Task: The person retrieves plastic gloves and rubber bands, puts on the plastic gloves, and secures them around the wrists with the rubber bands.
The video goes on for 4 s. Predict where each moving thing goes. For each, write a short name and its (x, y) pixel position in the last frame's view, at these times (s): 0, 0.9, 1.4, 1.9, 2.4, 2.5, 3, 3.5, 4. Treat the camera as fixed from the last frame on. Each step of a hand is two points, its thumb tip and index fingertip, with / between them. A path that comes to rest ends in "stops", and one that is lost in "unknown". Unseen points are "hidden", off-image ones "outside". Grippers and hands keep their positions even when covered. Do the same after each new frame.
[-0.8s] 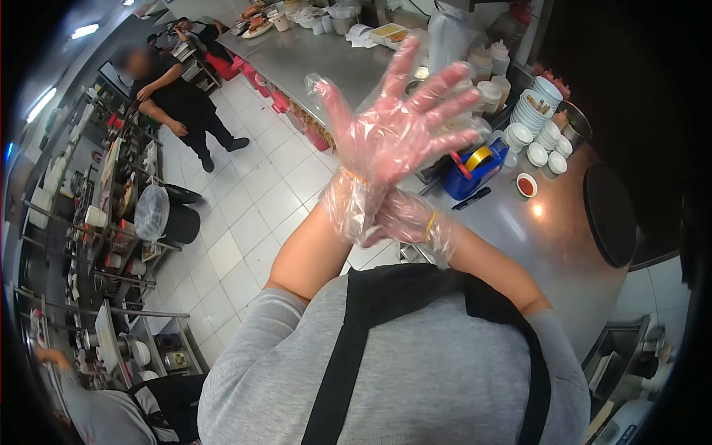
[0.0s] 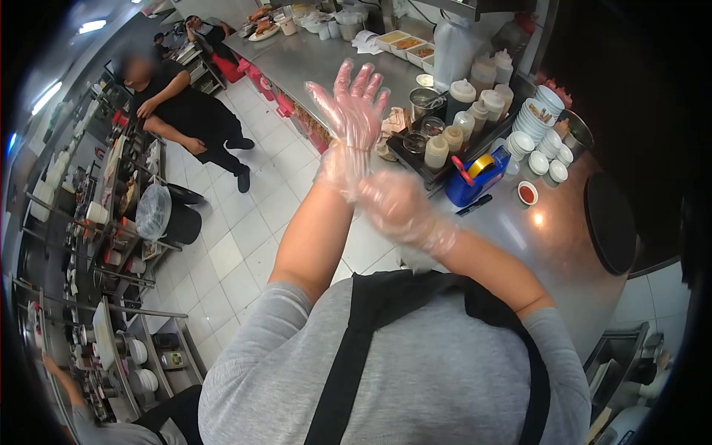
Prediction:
left hand: (306, 84)/(354, 61) (277, 84)/(333, 40) (279, 59)/(321, 16) (554, 183)/(601, 196) (459, 413)/(480, 432) (444, 444)/outside (451, 444)/outside (495, 382)/(524, 392) (506, 367)/(530, 376)
right hand: (357, 200)/(358, 191) (382, 114)/(379, 95) (315, 174)/(299, 154) (530, 258)/(508, 225) (529, 374)/(520, 354) (524, 386)/(516, 368) (493, 424)/(488, 405) (452, 396)/(448, 393) (486, 368)/(484, 367)

